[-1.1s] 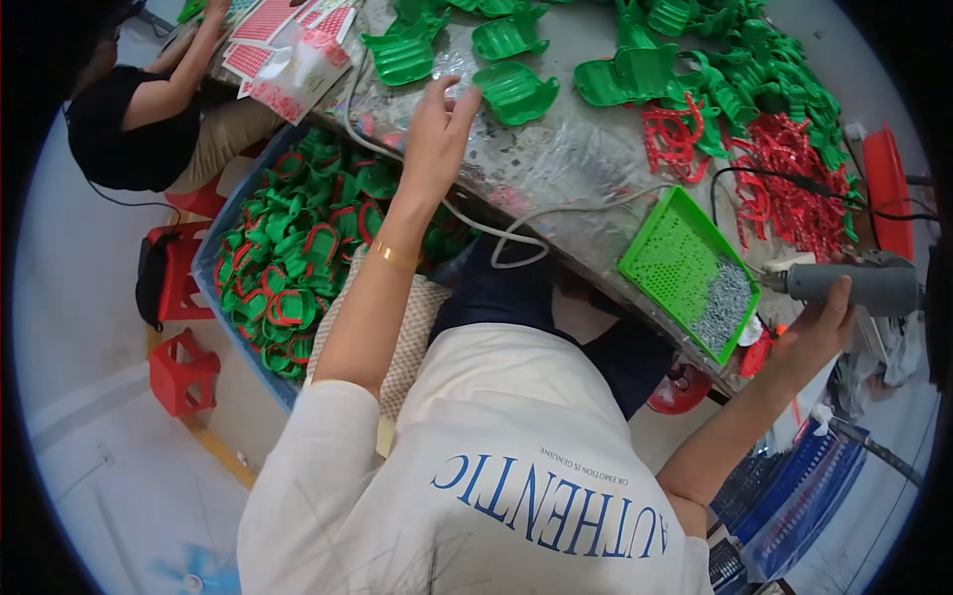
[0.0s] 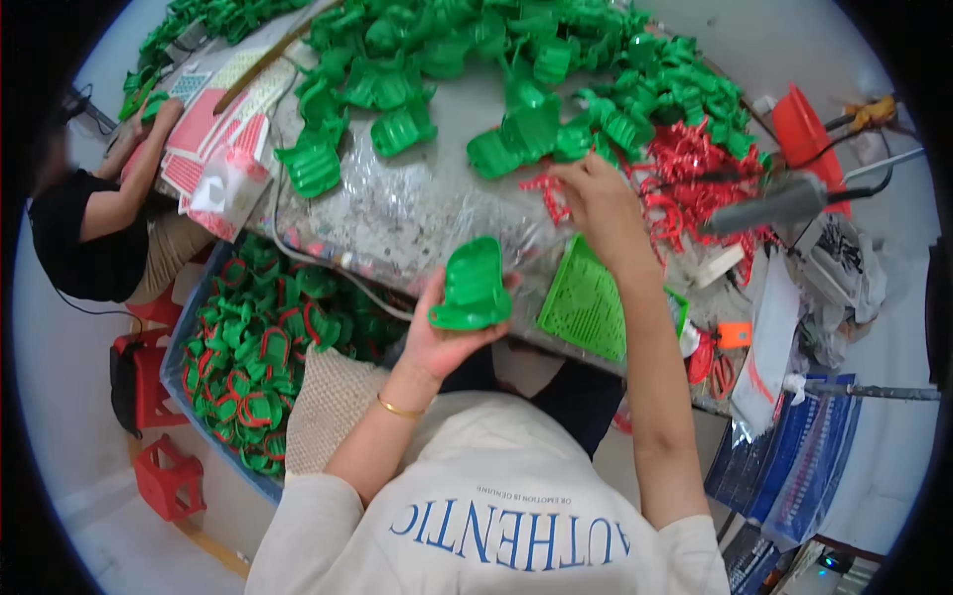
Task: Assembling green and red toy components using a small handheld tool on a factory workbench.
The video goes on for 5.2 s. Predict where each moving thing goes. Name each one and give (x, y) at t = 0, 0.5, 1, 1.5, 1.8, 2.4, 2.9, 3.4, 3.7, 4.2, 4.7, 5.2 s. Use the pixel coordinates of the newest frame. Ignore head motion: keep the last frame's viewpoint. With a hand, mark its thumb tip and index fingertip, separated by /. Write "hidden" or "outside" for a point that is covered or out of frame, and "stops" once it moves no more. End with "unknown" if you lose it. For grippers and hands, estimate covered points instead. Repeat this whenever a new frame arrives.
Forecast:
green plastic toy jaw shell: (472, 287) (516, 305) (540, 305) (554, 298) (551, 300) (559, 308) (561, 314) (555, 333) (561, 339) (578, 379) (564, 384) (558, 384)
red U-shaped toy teeth piece: (542, 186) (515, 270) (561, 276) (566, 283) (571, 292) (563, 291) (566, 296) (561, 304) (567, 313) (585, 359) (571, 364) (565, 363)
gray electric screwdriver: (770, 205) (770, 205) (770, 205) (770, 205) (770, 205) (770, 205) (770, 205) (770, 205) (770, 205) (770, 213) (740, 290) (677, 278)
left hand: (438, 269)/(486, 259) (477, 266)/(523, 273) (513, 267)/(552, 271) (540, 295)/(544, 253) (539, 305)/(543, 256) (559, 327)/(552, 262) (569, 327)/(554, 267) (531, 315)/(576, 308) (529, 317)/(582, 313) (560, 364)/(597, 370) (548, 368)/(585, 374) (539, 363)/(580, 373)
right hand: (569, 188)/(564, 172) (564, 291)/(551, 285) (592, 290)/(579, 285) (585, 300)/(588, 292) (586, 292)/(583, 290) (584, 298)/(587, 296) (583, 304)/(585, 302) (592, 314)/(594, 289) (593, 331)/(594, 295) (751, 221)/(756, 195) (708, 265)/(709, 245) (637, 258)/(643, 253)

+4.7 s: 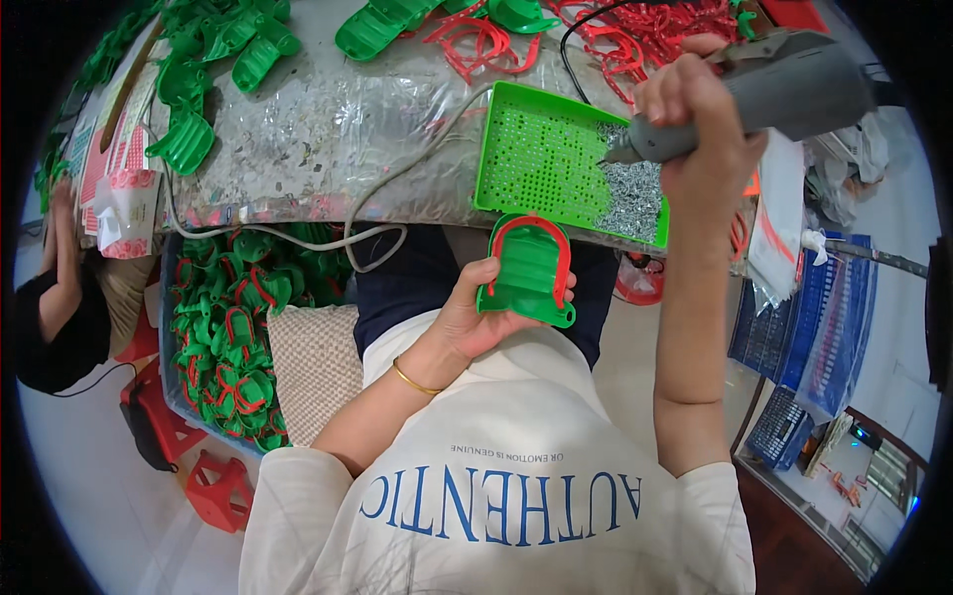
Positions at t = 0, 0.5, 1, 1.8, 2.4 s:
gray electric screwdriver: (749, 101) (640, 106) (626, 115) (632, 159) (615, 202)
right hand: (686, 66)/(680, 42) (582, 86)/(590, 80) (578, 93)/(588, 85) (619, 117)/(616, 98) (600, 156)/(600, 134)

